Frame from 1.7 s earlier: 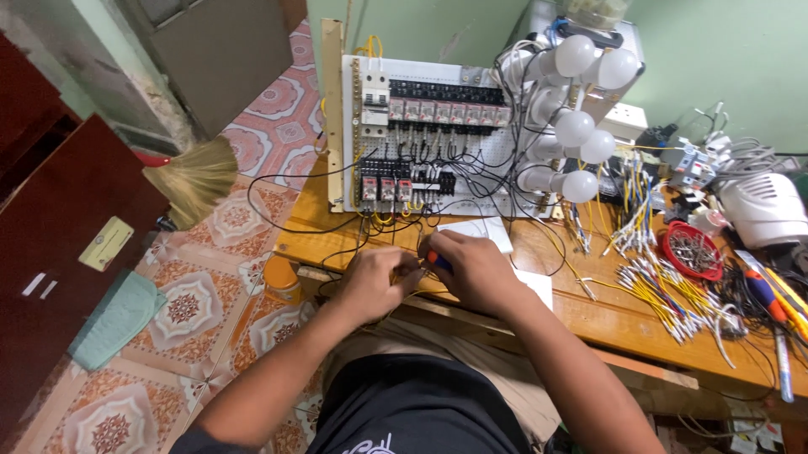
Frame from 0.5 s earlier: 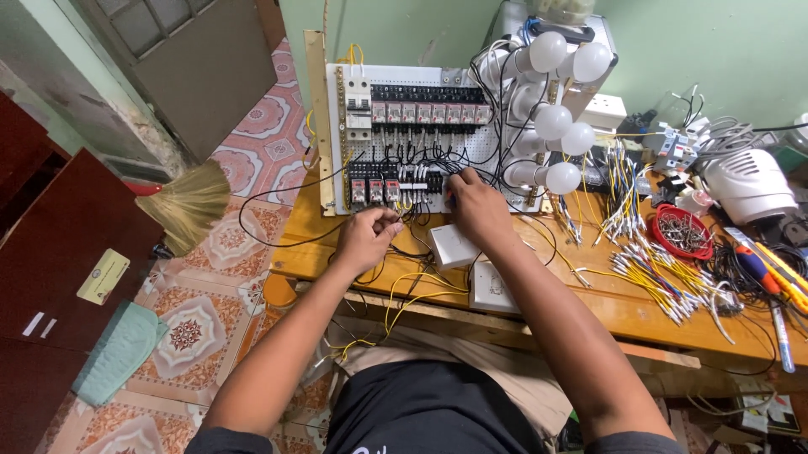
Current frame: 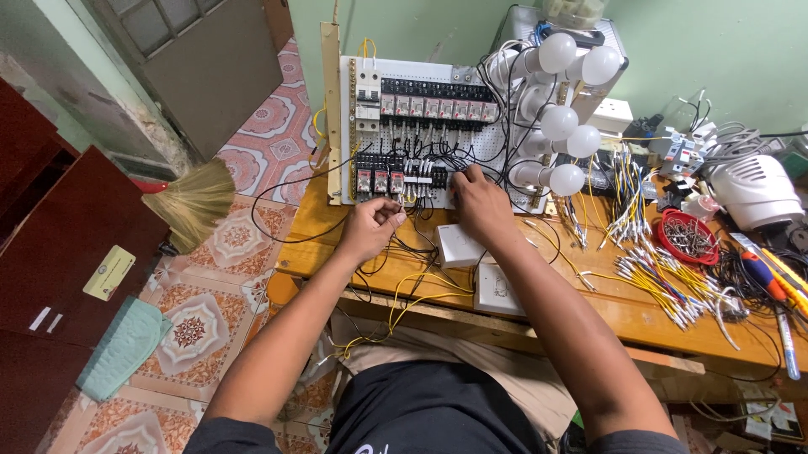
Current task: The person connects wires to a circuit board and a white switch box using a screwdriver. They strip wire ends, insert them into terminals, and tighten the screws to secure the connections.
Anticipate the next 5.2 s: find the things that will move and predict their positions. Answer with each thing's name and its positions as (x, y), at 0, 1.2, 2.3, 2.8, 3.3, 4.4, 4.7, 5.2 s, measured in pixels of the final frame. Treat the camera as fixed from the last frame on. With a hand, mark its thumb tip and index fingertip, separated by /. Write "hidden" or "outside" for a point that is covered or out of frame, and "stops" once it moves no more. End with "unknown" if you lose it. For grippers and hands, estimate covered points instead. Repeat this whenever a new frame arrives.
blue and orange screwdriver: hidden (400, 220) (418, 212) (415, 209) (412, 207) (430, 195) (481, 232) (556, 304)
thin black wire: (404, 241) (379, 235) (394, 234) (392, 233) (391, 232) (389, 227) (392, 236) (389, 237)
left hand: (401, 218)/(401, 212) (386, 236)/(383, 234) (399, 228)/(402, 221) (397, 227)/(400, 222) (393, 228)/(390, 221) (379, 215)/(378, 212) (376, 217)/(374, 218) (374, 216)/(369, 228)
right hand: (455, 201)/(459, 190) (385, 231)/(386, 223) (405, 223)/(407, 217) (401, 220)/(401, 211) (398, 218)/(398, 207) (410, 204)/(409, 190) (467, 242)/(448, 210) (535, 306)/(527, 275)

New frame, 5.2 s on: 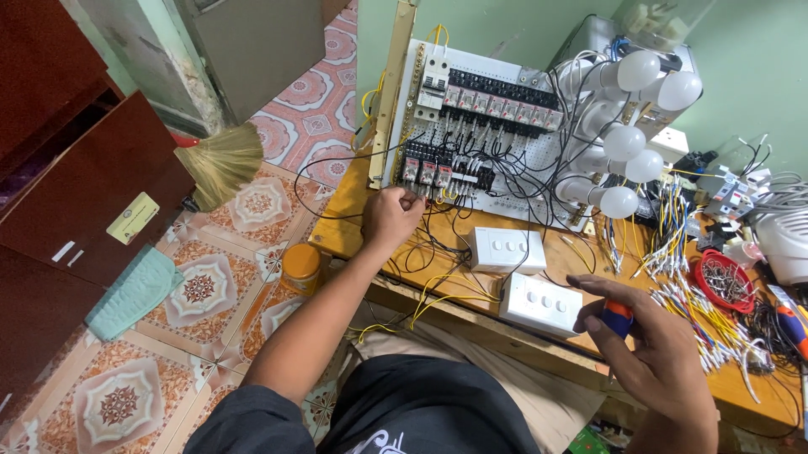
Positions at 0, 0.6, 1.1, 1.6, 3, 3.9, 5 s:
blue and orange screwdriver: (615, 323) (606, 329) (601, 333) (596, 336) hidden hidden hidden
thin black wire: (431, 227) (430, 228) (430, 229) (430, 228) (430, 228) (410, 255) (410, 254)
right hand: (590, 321)/(588, 288) (578, 326)/(573, 296) (575, 329)/(569, 301) (567, 332)/(562, 304) (439, 209)/(436, 209) (418, 211)/(411, 203) (430, 201)/(411, 196)

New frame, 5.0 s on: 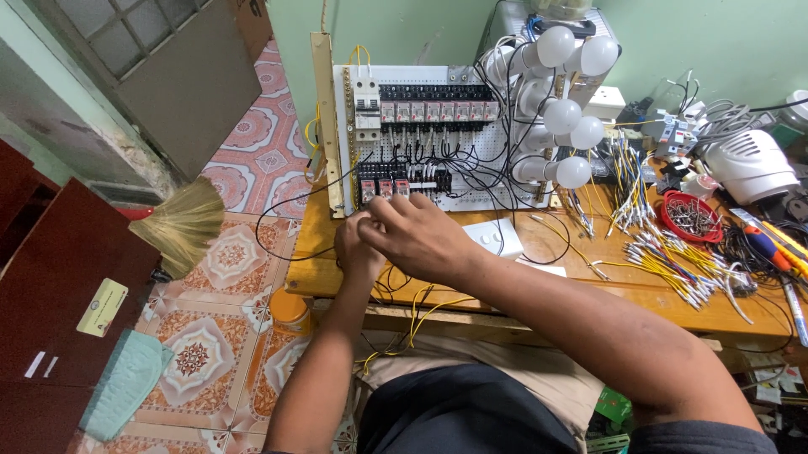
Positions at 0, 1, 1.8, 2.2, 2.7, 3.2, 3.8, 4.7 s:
blue and orange screwdriver: hidden (500, 251) (501, 268) (489, 272) (415, 227) hidden hidden hidden
thin black wire: (388, 277) (404, 245) (405, 246) (402, 246) (401, 248) (395, 267) (386, 276) (389, 273)
right hand: (387, 229)/(368, 229) (514, 258)/(518, 251) (514, 280)/(521, 274) (500, 284)/(505, 277) (422, 239)/(417, 241) (399, 240)/(394, 241) (398, 235)/(382, 221) (394, 232)/(386, 218)

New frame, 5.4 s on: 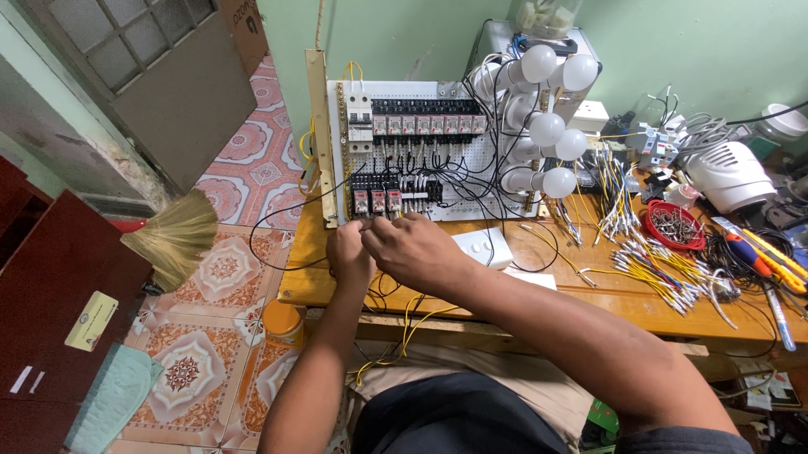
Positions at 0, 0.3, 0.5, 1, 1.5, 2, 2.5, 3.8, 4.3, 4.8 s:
blue and orange screwdriver: hidden (386, 233) (413, 239) (597, 252) (588, 259) (583, 260) (582, 262) (499, 287) stops
thin black wire: (383, 284) (383, 282) (395, 267) (403, 255) (401, 268) stops
pair of yellow wires: (407, 330) (407, 330) (407, 330) (407, 330) (407, 330) (407, 330) (420, 356) (358, 349) (314, 337) (335, 311)
white switch box: (530, 280) (530, 280) (530, 280) (530, 280) (530, 280) (530, 280) (530, 280) (528, 313) (528, 307) (527, 303)
left hand: (373, 232)/(375, 241) (380, 235)/(379, 233) (381, 238)/(380, 234) (381, 236)/(376, 236) (392, 242)/(381, 242) (401, 386)/(392, 350) (418, 395)/(413, 401) (298, 369)/(302, 365) (196, 363)/(197, 345) (200, 311)/(192, 305)
right hand: (378, 246)/(377, 242) (381, 256)/(391, 250) (413, 258)/(420, 245) (637, 249)/(622, 252) (624, 253)/(618, 261) (621, 256)/(615, 266) (617, 256)/(610, 266) (524, 294)/(524, 281) stops

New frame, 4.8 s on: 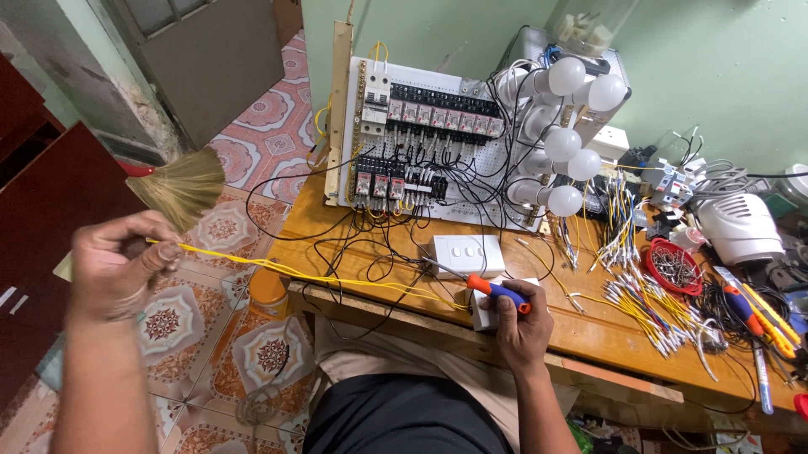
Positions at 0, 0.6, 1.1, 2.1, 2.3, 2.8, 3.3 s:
blue and orange screwdriver: (481, 285) (479, 287) (477, 287) (499, 293) (514, 307) (456, 311) (461, 311)
pair of yellow wires: (309, 276) (334, 297) (346, 329) (346, 320) (353, 324) (402, 284) (403, 279)
left hand: (176, 251)/(170, 243) (315, 230)/(308, 224) (371, 246)/(372, 239) (348, 240)/(364, 237) (368, 264)/(383, 260) (408, 309)/(420, 292) (418, 308)/(412, 300)
right hand: (504, 296)/(509, 286) (501, 299)/(508, 288) (500, 299)/(508, 289) (523, 304)/(535, 291) (542, 308)/(549, 288) (422, 304)/(426, 310) (422, 309)/(429, 311)

